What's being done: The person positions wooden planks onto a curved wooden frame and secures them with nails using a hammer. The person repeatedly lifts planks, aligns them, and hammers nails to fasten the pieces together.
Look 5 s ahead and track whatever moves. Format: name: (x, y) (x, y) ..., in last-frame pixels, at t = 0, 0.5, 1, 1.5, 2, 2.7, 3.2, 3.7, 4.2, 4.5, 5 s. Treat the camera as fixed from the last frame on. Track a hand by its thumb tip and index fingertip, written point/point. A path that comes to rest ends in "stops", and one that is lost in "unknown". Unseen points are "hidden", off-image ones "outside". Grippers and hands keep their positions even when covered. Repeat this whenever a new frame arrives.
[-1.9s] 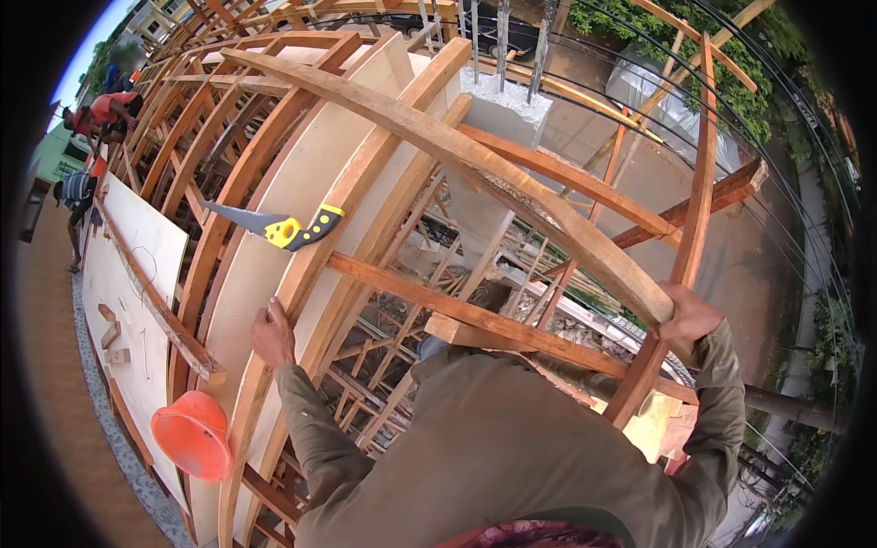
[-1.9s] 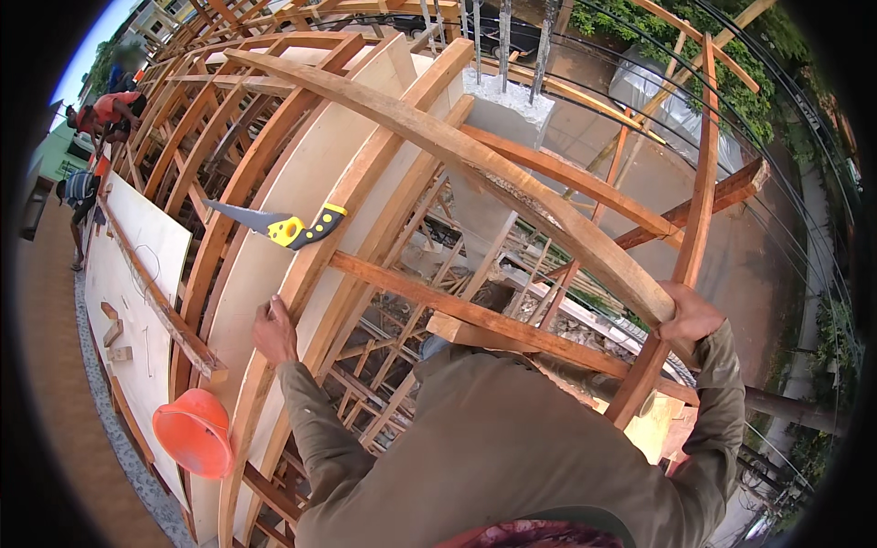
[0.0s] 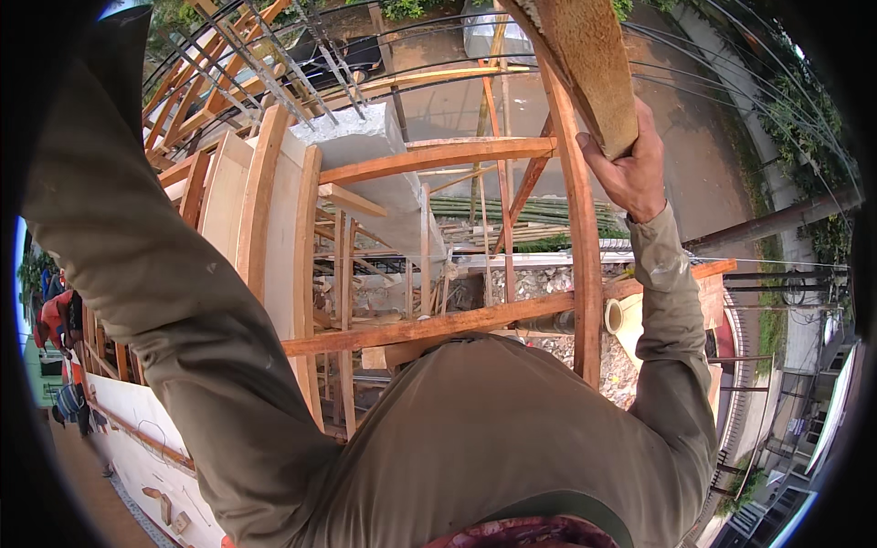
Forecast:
long light-brown wooden plank: (582, 41) (728, 120) (791, 183) (661, 194) (608, 187) (517, 158) (571, 156) (561, 143) (533, 127) (556, 125) (533, 126)

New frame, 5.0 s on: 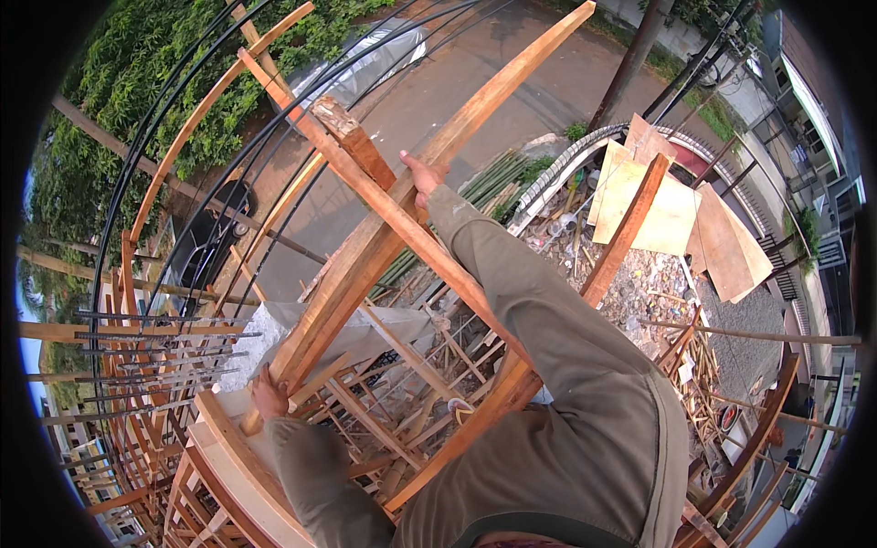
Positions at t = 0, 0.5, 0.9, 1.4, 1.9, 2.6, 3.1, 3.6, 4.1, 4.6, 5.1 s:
long light-brown wooden plank: (391, 212) (390, 217) (378, 248) (387, 224) (395, 224) (391, 216) (386, 222) (374, 240) (392, 219) stops
left hand: (285, 384)/(263, 361) (334, 381)/(301, 371) (438, 464)/(415, 458) (436, 470)/(411, 467) (431, 479)/(412, 475) (429, 479)/(411, 476) (430, 473)/(408, 470) (436, 479)/(411, 479) (432, 484)/(412, 481) stops
right hand: (405, 156)/(445, 166) (410, 153)/(434, 159) (427, 147)/(430, 155) (445, 132)/(443, 139) (421, 162)/(443, 166) (416, 151)/(429, 155) (418, 146)/(421, 151) (425, 139)/(423, 149) (421, 146)/(422, 149) stops

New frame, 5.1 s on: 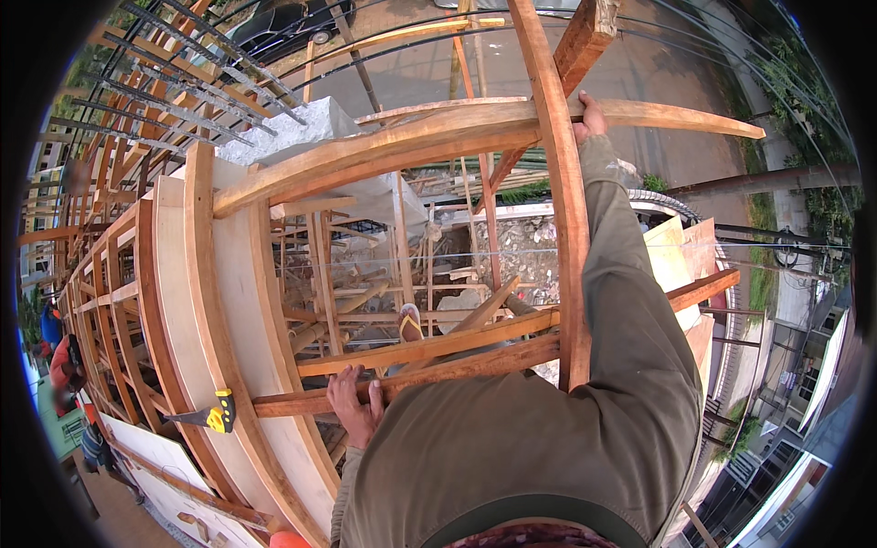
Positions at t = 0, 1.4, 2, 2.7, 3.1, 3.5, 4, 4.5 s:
long light-brown wooden plank: (500, 119) (472, 150) (531, 221) (494, 148) (473, 135) (464, 132) (473, 128) (484, 123)
left hand: (374, 381)/(359, 368) (379, 321)/(348, 293) (380, 275)/(364, 235) (357, 197)/(341, 170) (320, 178)/(305, 151) (306, 182)/(291, 156) (307, 182)/(287, 146) (456, 160)/(445, 108)
right hand: (582, 91)/(578, 94) (635, 145)/(624, 148) (636, 181)/(630, 182) (645, 126)/(640, 128) (614, 123)/(609, 123) (602, 114)/(593, 114) (598, 112)/(592, 111) (596, 109)/(592, 108)

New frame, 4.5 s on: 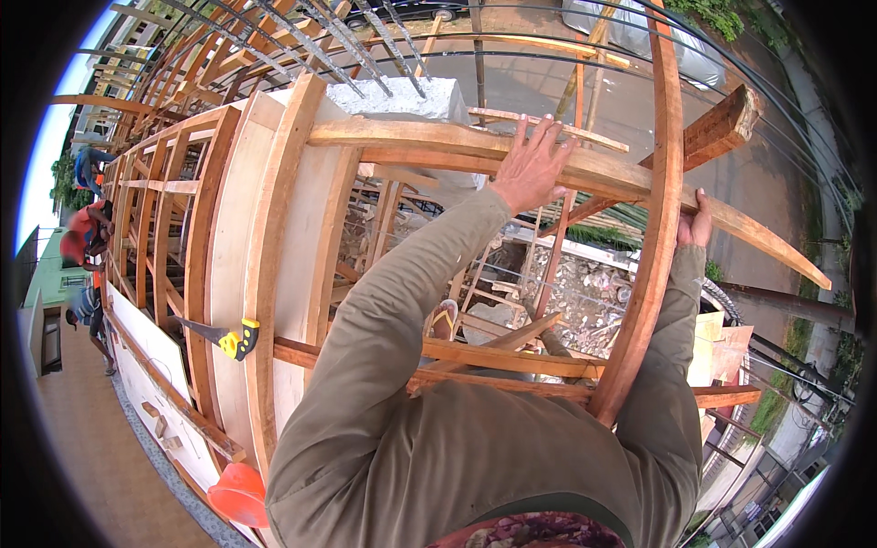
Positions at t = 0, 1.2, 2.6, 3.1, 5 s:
long light-brown wooden plank: (596, 164) (664, 188) (650, 200) (714, 266) hidden
left hand: (563, 191)/(571, 139) (608, 189)/(596, 152) (608, 208)/(597, 174) (622, 265)/(623, 210) (785, 452)/(806, 414)
right hand: (697, 190)/(693, 187) (685, 220)/(710, 203) (663, 221)/(681, 204) (715, 279)/(731, 263) unknown

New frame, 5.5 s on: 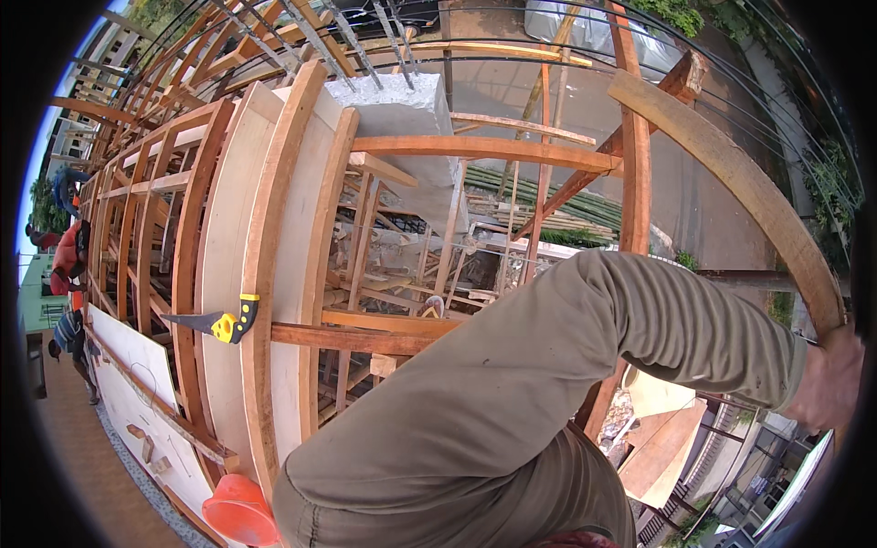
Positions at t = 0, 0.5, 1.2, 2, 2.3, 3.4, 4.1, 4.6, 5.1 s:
long light-brown wooden plank: (829, 315) (513, 123) (300, 200) (337, 160) (338, 154) (347, 166) (441, 190) (434, 189) (452, 192)
hammer with white handle: hidden hidden (248, 311) (248, 311) (248, 311) (245, 319) (185, 400) (193, 344) (438, 272)
left hand: (817, 401)/(836, 365) (460, 163)/(420, 64) (266, 232)/(239, 202) (256, 497)/(259, 500) (260, 494)/(264, 503) (233, 319)/(232, 332) (162, 401)/(165, 404) (129, 374)/(120, 349) (441, 377)/(461, 369)

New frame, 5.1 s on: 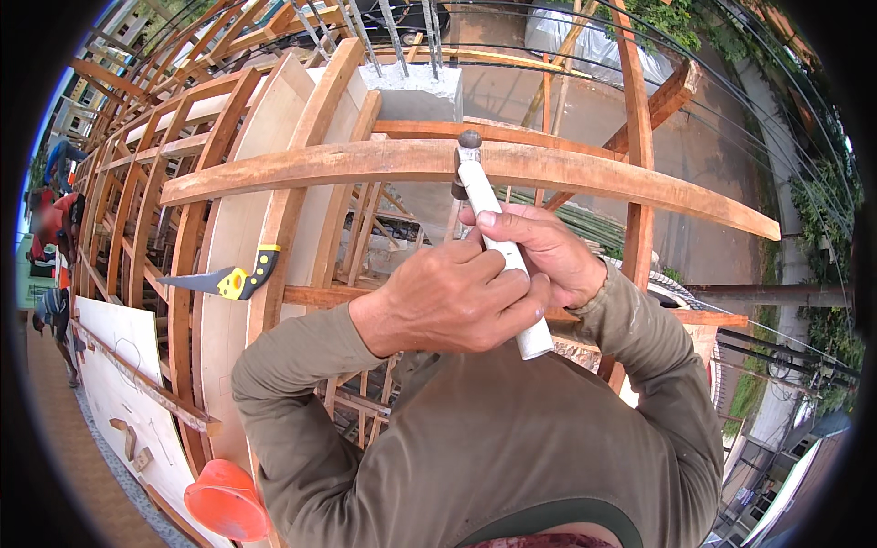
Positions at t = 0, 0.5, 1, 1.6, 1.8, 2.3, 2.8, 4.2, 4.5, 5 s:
long light-brown wooden plank: (493, 162) (493, 162) (493, 162) (493, 162) (493, 162) (493, 162) (482, 160) (482, 148) stops
hammer with white handle: (486, 212) (594, 185) (585, 209) (530, 120) (556, 93) (522, 126) (548, 102) (543, 128) (650, 81) (554, 124)
metal nail: hidden (455, 116) (456, 125) (467, 128) (466, 133) (467, 138) stops
left hand: (504, 293)/(529, 278) (454, 121)/(463, 115) (458, 133)/(464, 125) (469, 138)/(473, 136) (470, 139)/(474, 139) (467, 140)/(473, 139) (439, 183)/(416, 133) (448, 176)/(422, 140) (445, 178)/(419, 143) (452, 176)/(425, 136)
right hand: (490, 200)/(460, 210) (581, 214)/(568, 187) (573, 232)/(558, 206) (542, 161)/(543, 120) (551, 146)/(551, 118) (538, 159)/(536, 135) (571, 158)/(563, 122) (555, 168)/(564, 159) (629, 146)/(615, 122) (568, 176)/(573, 177)

